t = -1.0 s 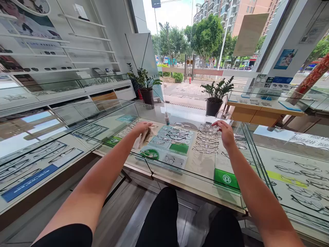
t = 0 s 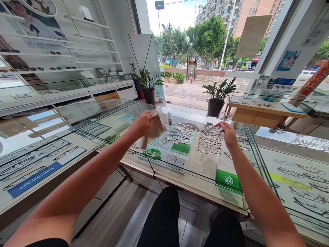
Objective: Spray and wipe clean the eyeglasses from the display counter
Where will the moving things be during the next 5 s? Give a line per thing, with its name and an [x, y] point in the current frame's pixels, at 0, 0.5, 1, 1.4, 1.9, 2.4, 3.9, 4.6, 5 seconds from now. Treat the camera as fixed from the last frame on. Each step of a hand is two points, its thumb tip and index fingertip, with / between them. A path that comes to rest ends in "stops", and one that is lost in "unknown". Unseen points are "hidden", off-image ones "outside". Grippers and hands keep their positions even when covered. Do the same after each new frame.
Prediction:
clear thin-framed eyeglasses: [218, 129] [228, 120] [225, 121] [223, 120] [222, 119] [222, 119] [225, 118] [222, 117] [221, 117]
beige cleaning cloth: [155, 128] [199, 131] [207, 132] [211, 135] [212, 130] [213, 133] [214, 134] [212, 137] [213, 137]
left hand: [156, 116]/[157, 122] [201, 104]/[195, 110] [211, 112]/[205, 117] [215, 119]/[208, 125] [214, 119]/[209, 125] [217, 122]/[211, 124] [218, 125]/[212, 128] [220, 128]/[223, 128] [221, 131]/[221, 132]
right hand: [221, 123]/[215, 126] [225, 121]/[220, 124] [229, 117]/[222, 120] [222, 118]/[218, 122] [222, 119]/[217, 121] [222, 118]/[218, 121] [229, 116]/[224, 119] [222, 119]/[219, 123] [221, 119]/[216, 123]

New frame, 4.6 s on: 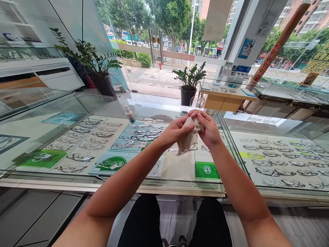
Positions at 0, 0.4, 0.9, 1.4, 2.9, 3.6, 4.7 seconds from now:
left hand: [196, 125]/[199, 123] [197, 128]/[197, 128] [196, 127]/[195, 127] [196, 127]/[196, 125] [193, 123]/[196, 128] [198, 131]/[196, 127] [193, 119]/[195, 118]

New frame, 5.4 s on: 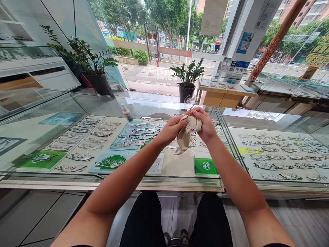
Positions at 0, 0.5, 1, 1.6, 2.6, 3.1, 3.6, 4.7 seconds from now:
clear thin-framed eyeglasses: [191, 108] [192, 108] [189, 108] [191, 108] [188, 113] [184, 115] stops
beige cleaning cloth: [187, 132] [187, 131] [183, 131] [187, 130] [179, 128] stops
left hand: [190, 120]/[194, 122] [195, 127]/[195, 122] [189, 115]/[191, 115] [196, 127]/[196, 123] [178, 106]/[182, 116] [173, 101]/[181, 112] [182, 110]/[184, 112] [185, 114]/[186, 112]
right hand: [192, 110]/[193, 114] [192, 110]/[193, 114] [189, 113]/[190, 116] [193, 110]/[193, 114] [192, 111]/[192, 114] [186, 117]/[186, 120] [186, 118]/[187, 119] [187, 117]/[188, 118]

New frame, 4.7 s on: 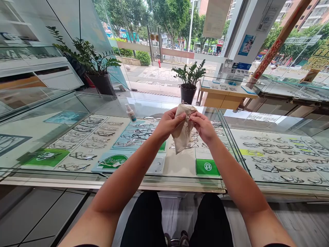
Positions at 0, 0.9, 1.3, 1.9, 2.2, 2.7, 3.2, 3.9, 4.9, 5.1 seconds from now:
left hand: [189, 114]/[189, 113] [190, 116]/[191, 115] [191, 116]/[190, 116] [186, 111]/[185, 112] [185, 109]/[184, 113] [181, 105]/[181, 116] [186, 110]/[182, 115] [188, 113]/[184, 114] [189, 116]/[186, 111] [190, 115]/[185, 114]
right hand: [190, 117]/[191, 118] [196, 111]/[197, 112] [202, 109]/[203, 115] [187, 117]/[186, 119] [187, 118]/[185, 121] [182, 121]/[182, 123] [183, 121]/[183, 124] [184, 121]/[183, 121] [188, 117]/[188, 122] [185, 120]/[185, 123]

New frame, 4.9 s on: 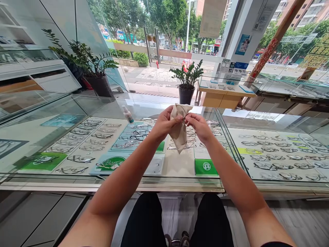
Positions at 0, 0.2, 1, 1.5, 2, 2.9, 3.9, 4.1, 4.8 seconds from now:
beige cleaning cloth: [179, 128] [178, 129] [178, 129] [179, 125] [175, 129] [178, 124] [173, 135] [171, 135] [171, 119]
left hand: [185, 116]/[182, 111] [186, 115]/[182, 115] [184, 114]/[181, 116] [172, 103]/[174, 109] [169, 102]/[172, 107] [174, 105]/[175, 107] [171, 103]/[171, 114] [178, 109]/[173, 112] [189, 121]/[179, 105]
right hand: [185, 118]/[185, 122] [182, 120]/[182, 123] [180, 122]/[180, 124] [190, 114]/[190, 119] [191, 113]/[193, 118] [184, 119]/[184, 123] [199, 108]/[195, 113] [194, 112]/[193, 118] [207, 108]/[200, 113]

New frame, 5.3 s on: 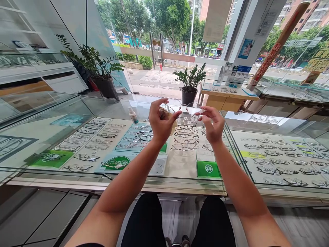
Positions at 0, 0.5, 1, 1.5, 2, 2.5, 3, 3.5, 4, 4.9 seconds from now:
clear thin-framed eyeglasses: [186, 115] [188, 101] [204, 65] [206, 63] [204, 63] [202, 65] [202, 65] [202, 64] [202, 64] [202, 67]
beige cleaning cloth: [167, 118] [163, 107] [164, 79] [163, 79] [161, 80] [164, 82] [165, 83] [164, 82] [164, 82] [165, 77]
left hand: [182, 111]/[169, 101] [184, 100]/[165, 86] [198, 82]/[179, 46] [194, 82]/[181, 50] [192, 78]/[178, 54] [194, 79]/[179, 57] [194, 76]/[182, 55] [193, 74]/[182, 53] [193, 74]/[182, 54] [194, 78]/[182, 58]
right hand: [203, 117]/[201, 110] [195, 107]/[204, 97] [217, 86]/[228, 71] [221, 84]/[232, 52] [221, 82]/[231, 59] [219, 83]/[227, 65] [218, 82]/[227, 63] [216, 84]/[226, 59] [217, 80]/[227, 61] [218, 84]/[225, 66]

